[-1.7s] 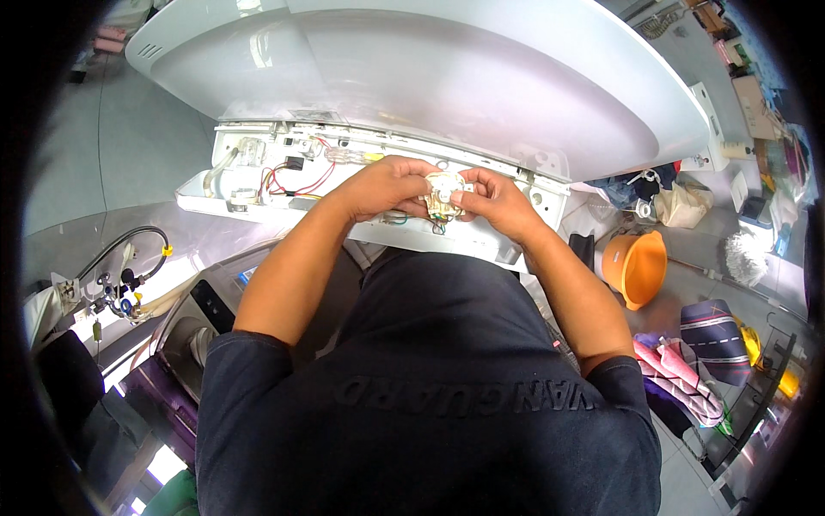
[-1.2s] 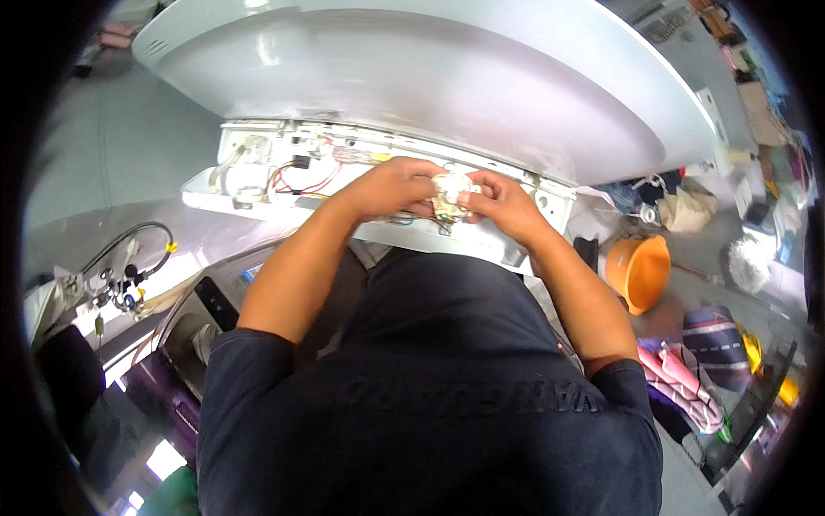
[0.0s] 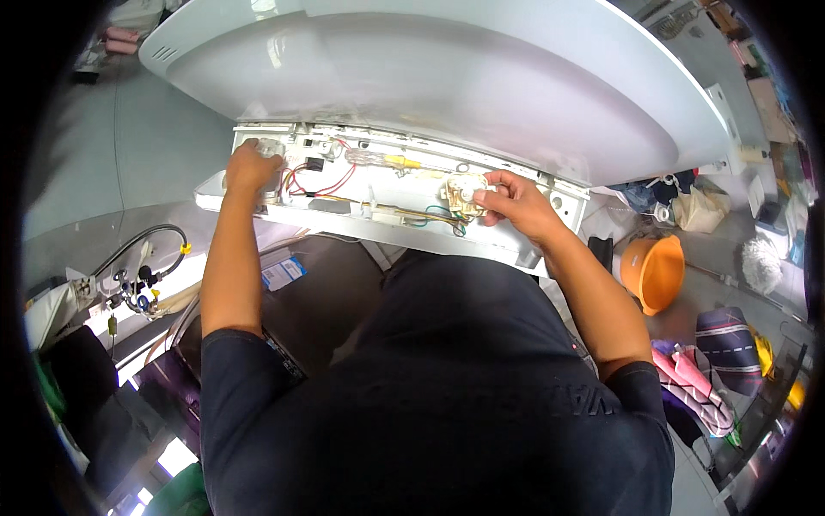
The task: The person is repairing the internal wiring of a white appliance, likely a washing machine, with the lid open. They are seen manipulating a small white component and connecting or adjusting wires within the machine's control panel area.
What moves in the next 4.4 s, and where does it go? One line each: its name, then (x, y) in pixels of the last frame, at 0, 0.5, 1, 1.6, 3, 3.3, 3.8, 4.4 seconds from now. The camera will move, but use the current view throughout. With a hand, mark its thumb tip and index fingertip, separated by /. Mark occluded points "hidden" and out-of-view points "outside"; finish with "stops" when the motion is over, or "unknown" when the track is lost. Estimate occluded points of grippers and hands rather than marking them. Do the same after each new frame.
clear plastic timer cover: (268, 152) (348, 168) (449, 190) (446, 183) (421, 172) (430, 174) (433, 177) (438, 175)
left hand: (277, 159)/(253, 143) (364, 184)/(344, 143) (458, 210)/(440, 162) (455, 201)/(433, 156) (441, 187)/(421, 152) (454, 189)/(426, 156) (456, 189)/(428, 160) (459, 191)/(437, 155)
right hand: (474, 194)/(477, 187) (474, 193)/(477, 187) (476, 190)/(477, 185) (474, 176)/(473, 192) (479, 174)/(475, 188) (477, 176)/(474, 188) (476, 177)/(475, 190) (482, 163)/(472, 186)

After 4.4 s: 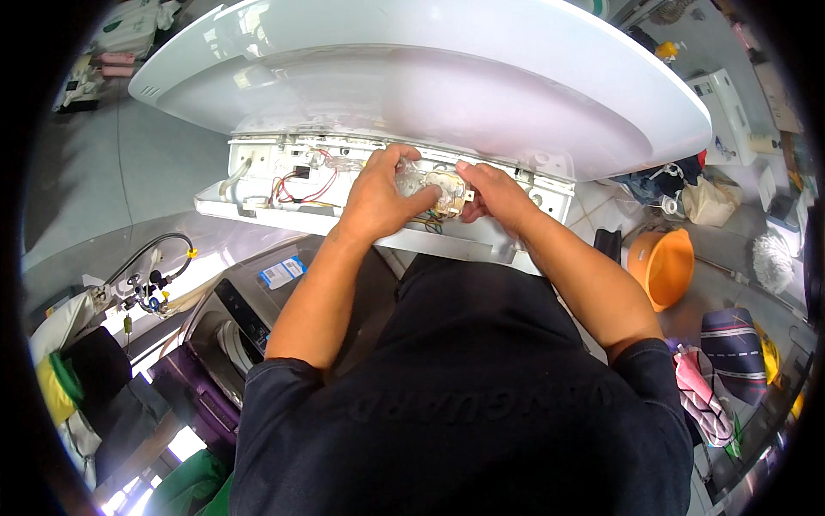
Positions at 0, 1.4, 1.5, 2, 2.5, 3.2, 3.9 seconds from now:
clear plastic timer cover: (411, 178) (404, 179) (406, 182) (422, 188) (412, 188) (445, 195) (448, 195)
left hand: (434, 192)/(412, 157) (426, 194)/(389, 149) (430, 197)/(393, 152) (444, 201)/(411, 155) (429, 205)/(409, 160) (458, 219)/(436, 163) (461, 215)/(440, 163)

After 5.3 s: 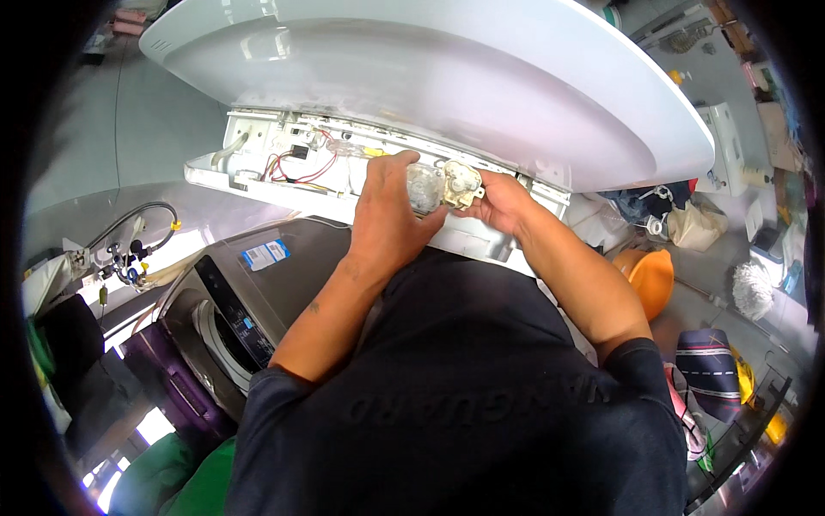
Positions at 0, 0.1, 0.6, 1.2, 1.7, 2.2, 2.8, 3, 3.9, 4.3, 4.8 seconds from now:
cream-white wired timer mechanism: (460, 184) (461, 184) (459, 183) (453, 182) (450, 183) (457, 181) (459, 180) (458, 181) (454, 183) (443, 182) (441, 175)
clear plastic timer cover: (423, 188) (424, 189) (424, 187) (442, 182) (428, 183) (425, 183) (379, 159) (380, 163) hidden hidden hidden
left hand: (437, 205)/(412, 155) (439, 205)/(414, 155) (441, 205)/(413, 154) (454, 205)/(432, 150) (442, 199)/(420, 143) (436, 201)/(423, 155) (392, 174)/(367, 128) (386, 184)/(367, 141) (453, 191)/(456, 157) (448, 184)/(450, 165) (448, 175)/(444, 158)
right hand: (464, 165)/(448, 175) (466, 165)/(450, 175) (465, 163)/(448, 173) (458, 164)/(442, 171) (457, 164)/(443, 173) (462, 165)/(448, 173) (464, 165)/(450, 173) (465, 166)/(449, 173) (458, 164)/(444, 175) (465, 171)/(455, 181) (472, 193)/(462, 182)

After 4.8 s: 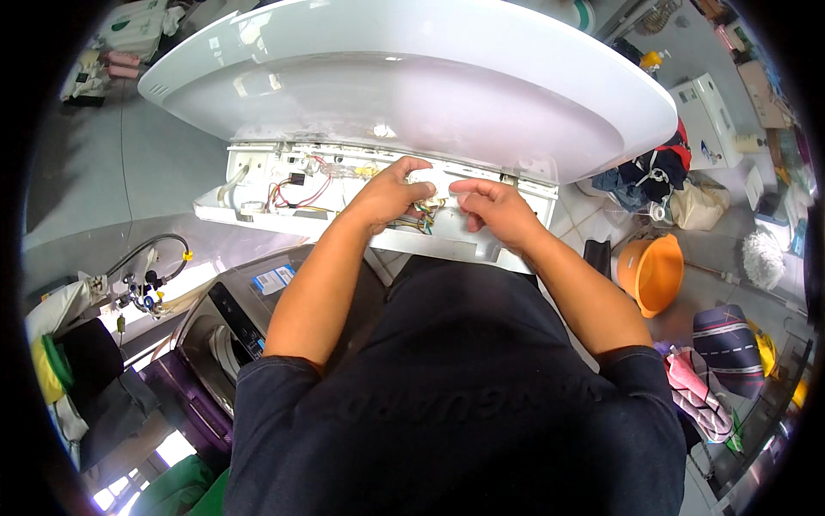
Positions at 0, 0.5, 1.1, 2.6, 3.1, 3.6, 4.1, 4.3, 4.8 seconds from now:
right hand: (460, 199)/(451, 191) (453, 211)/(441, 193) (448, 211)/(437, 196) (444, 194)/(443, 196) (444, 197)/(446, 200) (443, 195)/(450, 195) stops

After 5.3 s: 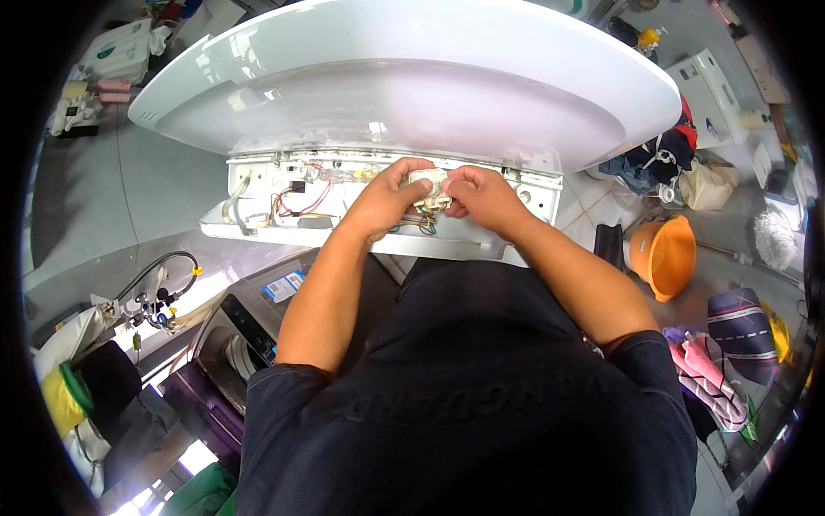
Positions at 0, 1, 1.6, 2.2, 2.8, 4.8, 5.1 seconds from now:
clear plastic timer cover: hidden (376, 183) (374, 187) (415, 193) (430, 190) hidden (427, 189)
left hand: (432, 184)/(433, 170) (370, 175)/(367, 154) (366, 200)/(382, 166) (420, 212)/(421, 165) (431, 211)/(436, 164) unknown

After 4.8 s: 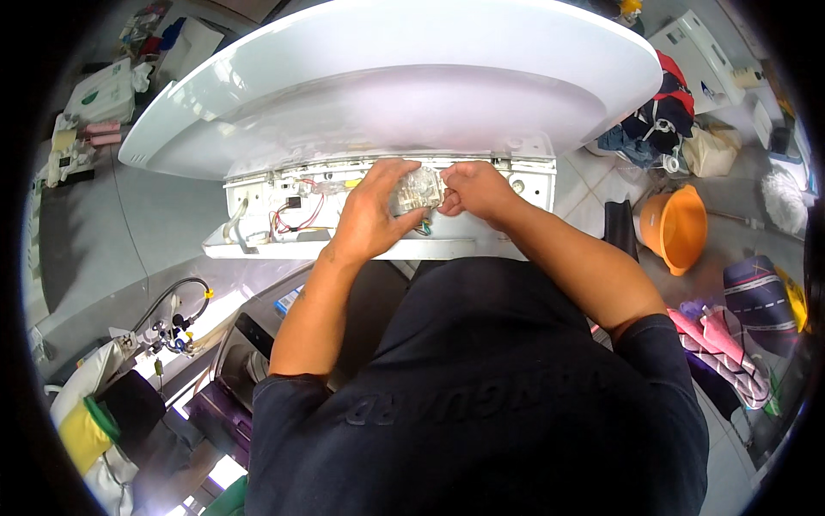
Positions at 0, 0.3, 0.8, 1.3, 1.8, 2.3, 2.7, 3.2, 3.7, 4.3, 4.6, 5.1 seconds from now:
clear plastic timer cover: hidden (416, 191) (418, 189) (418, 189) (420, 191) (420, 191) (421, 188) (418, 187) (417, 186) (422, 185) (424, 182) (430, 180)
right hand: (443, 175)/(436, 182) (444, 176)/(438, 182) (444, 176)/(438, 181) (441, 176)/(436, 183) (440, 177)/(435, 184) (442, 177)/(435, 183) (443, 176)/(437, 184) (434, 176)/(435, 186) (426, 185)/(434, 186) (430, 183)/(436, 187) (432, 180)/(437, 185) (437, 176)/(442, 187)

